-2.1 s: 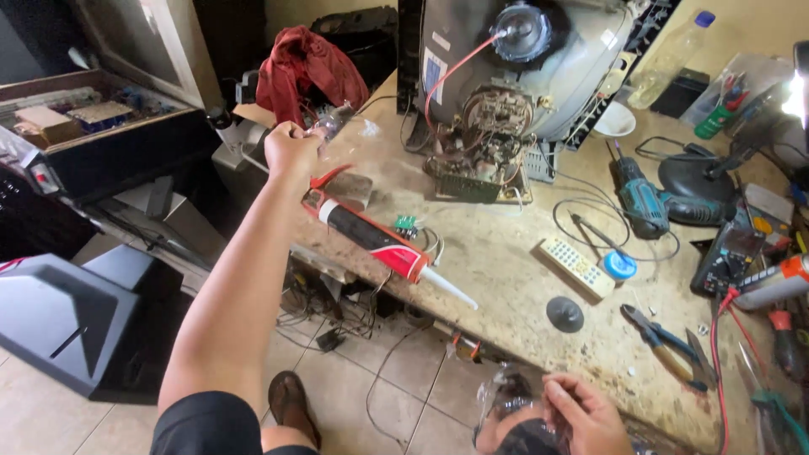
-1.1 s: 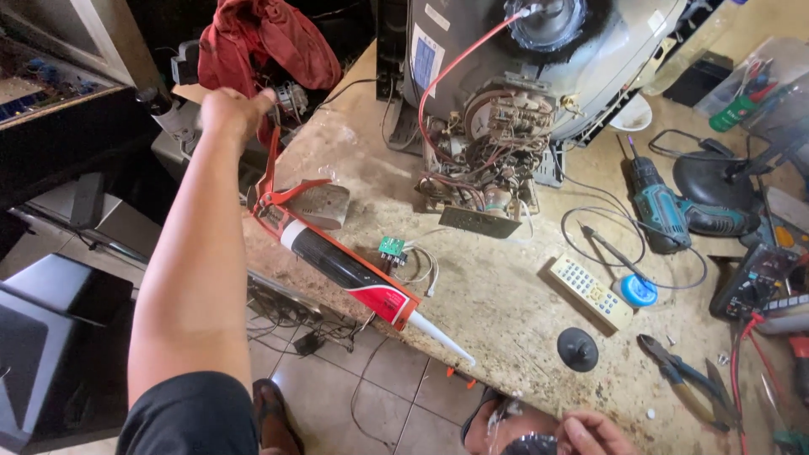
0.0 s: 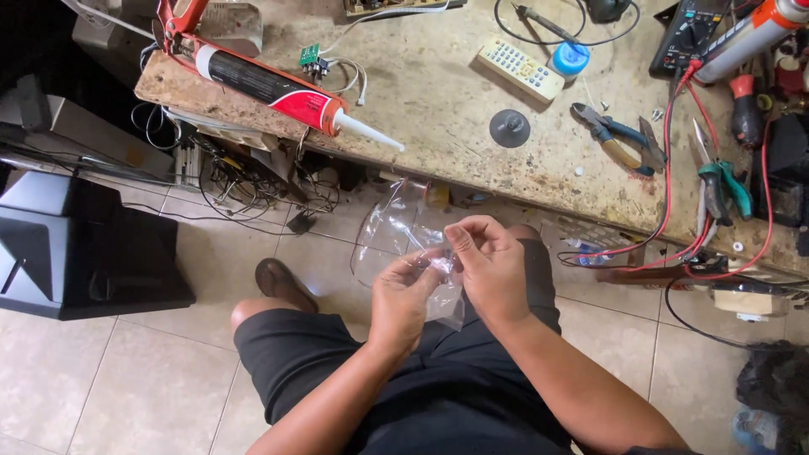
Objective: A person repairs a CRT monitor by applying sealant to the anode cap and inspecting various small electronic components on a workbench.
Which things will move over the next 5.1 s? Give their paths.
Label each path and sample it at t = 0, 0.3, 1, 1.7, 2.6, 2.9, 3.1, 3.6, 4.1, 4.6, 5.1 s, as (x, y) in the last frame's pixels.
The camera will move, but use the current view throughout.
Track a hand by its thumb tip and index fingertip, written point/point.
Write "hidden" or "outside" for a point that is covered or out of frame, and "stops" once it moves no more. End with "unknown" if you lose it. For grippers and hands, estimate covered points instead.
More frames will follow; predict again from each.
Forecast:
clear plastic bag: (404, 240) (436, 223) (474, 267) (458, 257) (468, 262) (487, 235) (483, 221) (517, 170) (553, 144) (595, 124) (548, 231)
left hand: (448, 263)/(441, 248) (452, 260)/(449, 247) (456, 277)/(459, 274) (456, 278)/(442, 257) (477, 304)/(461, 280) (477, 273)/(477, 274) (489, 255)/(490, 257) (499, 172)/(492, 162) (489, 152)/(489, 143) (480, 149)/(480, 130) (522, 213)/(523, 213)
right hand: (448, 225)/(451, 233) (464, 255)/(456, 247) (469, 271)/(468, 267) (455, 280)/(446, 277) (463, 273)/(459, 270) (482, 263)/(477, 253) (497, 254)/(490, 242) (541, 165)/(541, 157) (573, 166)/(569, 152) (594, 154)/(592, 139) (583, 215)/(598, 206)

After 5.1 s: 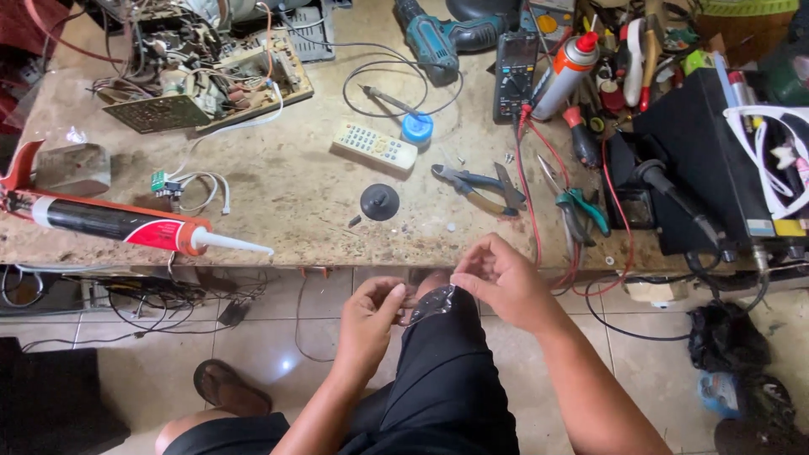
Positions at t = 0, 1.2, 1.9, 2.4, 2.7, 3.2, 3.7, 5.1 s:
clear plastic bag: (430, 301) (417, 189) (319, 261) (248, 327) (307, 294) (426, 247) (430, 226) (438, 211)
flat metal cutter blade: (506, 185) (501, 181) (496, 182) (490, 180) (497, 164) (530, 198) (484, 229) (482, 250)
left hand: (402, 288)/(406, 285) (395, 206)/(378, 206) (312, 296)/(284, 299) (248, 341)/(218, 355) (299, 320)/(274, 324) (406, 247)/(393, 243) (406, 253)/(393, 214) (399, 272)/(410, 204)
right hand: (455, 279)/(466, 267) (504, 188)/(521, 176) (471, 255)/(456, 221) (488, 186)/(500, 171) (484, 178)/(500, 155) (543, 213)/(543, 212) (513, 239)/(498, 225) (520, 252)/(497, 248)

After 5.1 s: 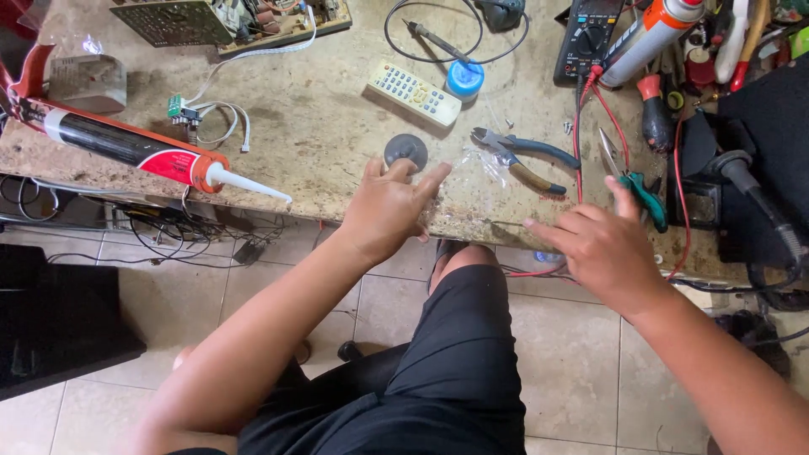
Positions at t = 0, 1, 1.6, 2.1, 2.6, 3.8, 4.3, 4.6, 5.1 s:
clear plastic bag: (474, 177) (498, 166) stops
flat metal cutter blade: (516, 226) (552, 160) stops
small dark component: (377, 178) (377, 178) (377, 178) (430, 226) (433, 256) (451, 288) (454, 295) (454, 293) hidden
small cut piece of clear plastic: hidden hidden (459, 249) (466, 253) (456, 280) (459, 287) (462, 294) (461, 290) (467, 274)
left hand: (421, 237)/(444, 165) (387, 232)/(392, 230) (390, 202)/(388, 186) (434, 231)/(434, 221) (436, 276)/(427, 230) (442, 280)/(450, 275) (457, 296)/(453, 281) (453, 286)/(455, 280) (445, 290)/(435, 258)
right hand: (559, 235)/(533, 227) (470, 204)/(477, 185) (463, 222)/(457, 215) (471, 231)/(473, 218) (456, 269)/(450, 255) (463, 289)/(451, 279) (460, 297)/(453, 292) (462, 301)/(454, 294) (494, 275)/(503, 268)

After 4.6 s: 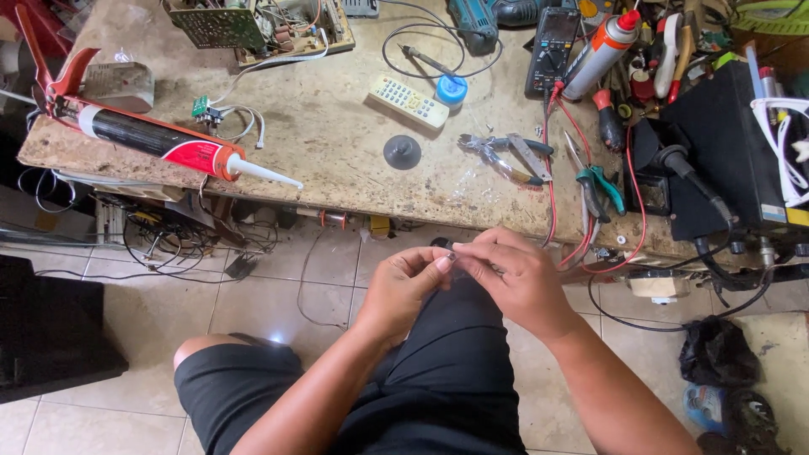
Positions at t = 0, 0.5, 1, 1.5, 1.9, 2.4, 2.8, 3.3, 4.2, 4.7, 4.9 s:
flat metal cutter blade: (528, 157) (528, 157) (528, 157) (528, 157) (528, 157) (533, 139) (448, 187) (431, 183) (474, 150) (504, 149) (504, 149)
small cut piece of clear plastic: (456, 255) (461, 242) (452, 238) (437, 234) (426, 198) (422, 188) (417, 172) (422, 183) hidden hidden hidden
left hand: (448, 258)/(450, 255) (443, 255)/(433, 232) (449, 257)/(443, 245) (433, 251)/(426, 251) (414, 211)/(412, 209) (419, 208)/(396, 200) (394, 177)/(384, 198) (414, 203)/(407, 191) (435, 215)/(413, 211) (430, 213)/(409, 215) (429, 208)/(409, 214)
right hand: (459, 256)/(452, 250) (484, 242)/(491, 234) (454, 252)/(455, 244) (440, 253)/(437, 240) (441, 191)/(437, 172) (534, 156)/(540, 145) (462, 191)/(449, 190) (439, 187)/(427, 187) (468, 163)/(464, 160) (429, 173)/(408, 173) (422, 177)/(404, 173)

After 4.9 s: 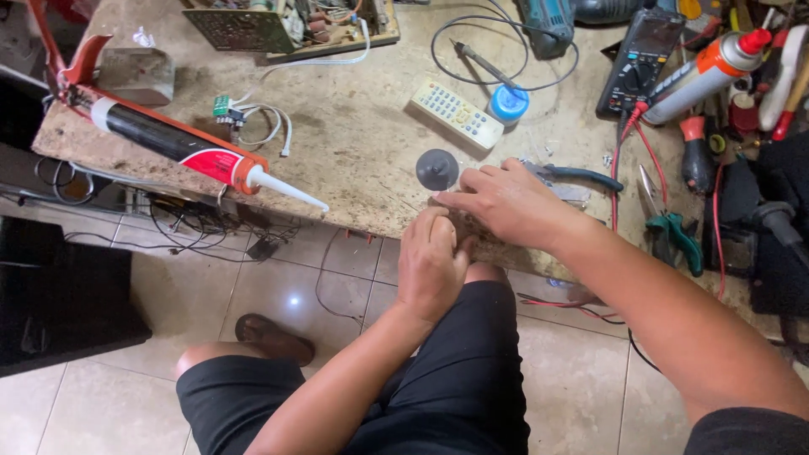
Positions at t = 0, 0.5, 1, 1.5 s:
left hand: (469, 239)/(447, 246) (451, 219)/(427, 237) (429, 220)/(393, 235) (431, 238)/(394, 257)
right hand: (466, 205)/(446, 197) (460, 205)/(468, 201) (480, 177)/(480, 160) (515, 173)/(505, 154)

